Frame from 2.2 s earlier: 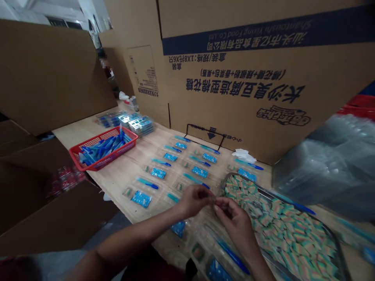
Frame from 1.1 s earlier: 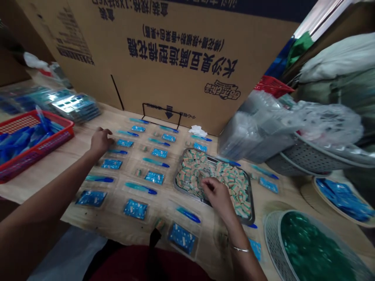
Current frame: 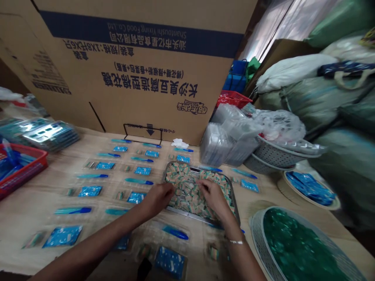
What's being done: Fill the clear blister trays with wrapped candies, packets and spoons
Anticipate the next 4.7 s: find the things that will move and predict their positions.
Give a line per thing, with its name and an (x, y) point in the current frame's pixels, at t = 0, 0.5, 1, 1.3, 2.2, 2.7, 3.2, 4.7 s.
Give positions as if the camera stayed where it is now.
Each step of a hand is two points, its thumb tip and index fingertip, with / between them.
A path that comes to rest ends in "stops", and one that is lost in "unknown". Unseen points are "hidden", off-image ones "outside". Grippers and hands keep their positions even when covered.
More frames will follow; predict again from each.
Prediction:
wrapped striped candy: hidden hidden (194, 195) (194, 194) (182, 194) (171, 192) (173, 190) (102, 152)
left hand: (170, 194)/(173, 198) (175, 197)/(179, 197) (186, 197)/(190, 202) (187, 197)/(190, 200) (184, 199)/(180, 196) (174, 197)/(171, 191) (177, 194)/(173, 190) (107, 150)/(106, 151)
right hand: (200, 185)/(195, 185) (198, 180)/(195, 181) (200, 202)/(198, 204) (200, 202)/(197, 204) (182, 198)/(184, 199) (195, 176)/(191, 178) (175, 192)/(175, 194) (143, 188)/(145, 188)

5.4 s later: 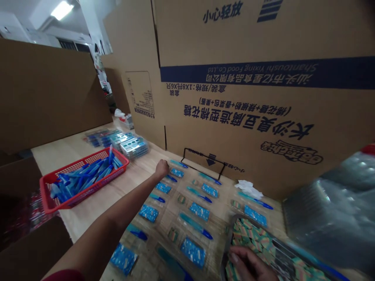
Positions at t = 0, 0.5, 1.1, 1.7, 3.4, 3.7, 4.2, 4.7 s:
metal tray of striped candies: (278, 254) (278, 254) (278, 254) (275, 279) hidden hidden hidden hidden
left hand: (171, 165)/(168, 163) (168, 164)/(165, 161) (169, 165)/(167, 162) (227, 240)/(223, 241) unknown

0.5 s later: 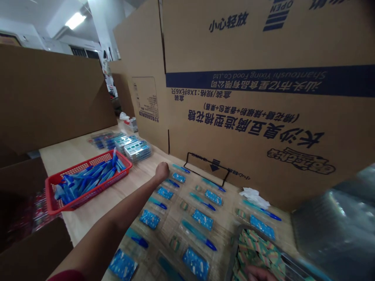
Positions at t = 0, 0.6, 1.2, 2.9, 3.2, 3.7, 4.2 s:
metal tray of striped candies: (270, 258) (270, 258) outside hidden hidden hidden hidden
left hand: (170, 169)/(168, 166) (172, 170)/(170, 167) (232, 253)/(227, 254) unknown

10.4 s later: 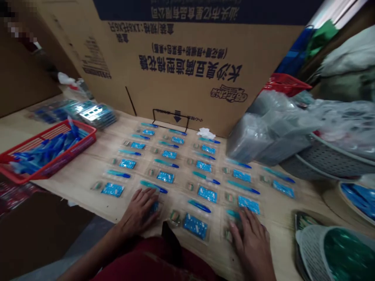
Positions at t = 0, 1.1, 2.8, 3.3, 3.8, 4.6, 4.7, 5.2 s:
stack of clear blister trays: (281, 122) (281, 122) hidden (285, 160) (220, 204) (208, 247) (204, 244) (207, 255)
left hand: (156, 210)/(159, 198) (153, 190)/(154, 173) (182, 204)/(186, 185) (180, 203)/(185, 185) (182, 201)/(185, 184) (183, 203)/(188, 188) (190, 225)/(197, 206) (208, 255)/(205, 237)
right hand: (234, 226)/(238, 212) (165, 201)/(169, 181) unknown

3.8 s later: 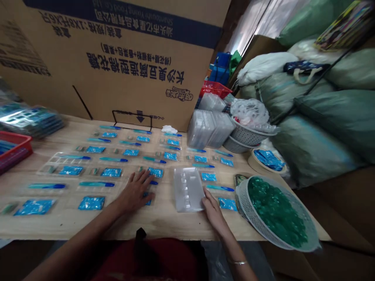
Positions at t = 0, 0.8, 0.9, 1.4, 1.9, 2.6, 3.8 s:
stack of clear blister trays: (189, 189) (182, 229) (178, 227) (182, 237) (182, 241) (181, 239) (177, 245)
left hand: (153, 192)/(154, 178) (154, 193)/(157, 179) (161, 208)/(166, 191) (179, 228)/(176, 215) (175, 267)/(183, 222) (173, 267)/(185, 223) (172, 269)/(175, 203)
right hand: (203, 195)/(197, 183) (191, 213)/(186, 211) (184, 232)/(184, 227) (200, 234)/(197, 229) (190, 264)/(190, 250) (186, 269)/(189, 245) (194, 256)/(194, 266)

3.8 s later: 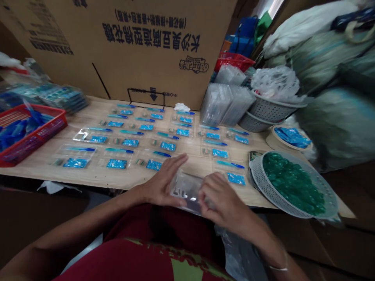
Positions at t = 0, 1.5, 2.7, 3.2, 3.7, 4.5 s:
stack of clear blister trays: (189, 193) (193, 190) (201, 192) (231, 87) (230, 80) (230, 80)
single clear blister tray: hidden hidden (196, 165) (192, 162) (189, 159) (196, 178)
left hand: (184, 205)/(187, 159) (188, 208)/(193, 180) (171, 165)/(169, 166) unknown
right hand: (203, 198)/(203, 205) (194, 205)/(192, 211) (228, 190)/(224, 176) (252, 83)/(247, 82) (258, 120)/(257, 122) (267, 166)/(268, 164)

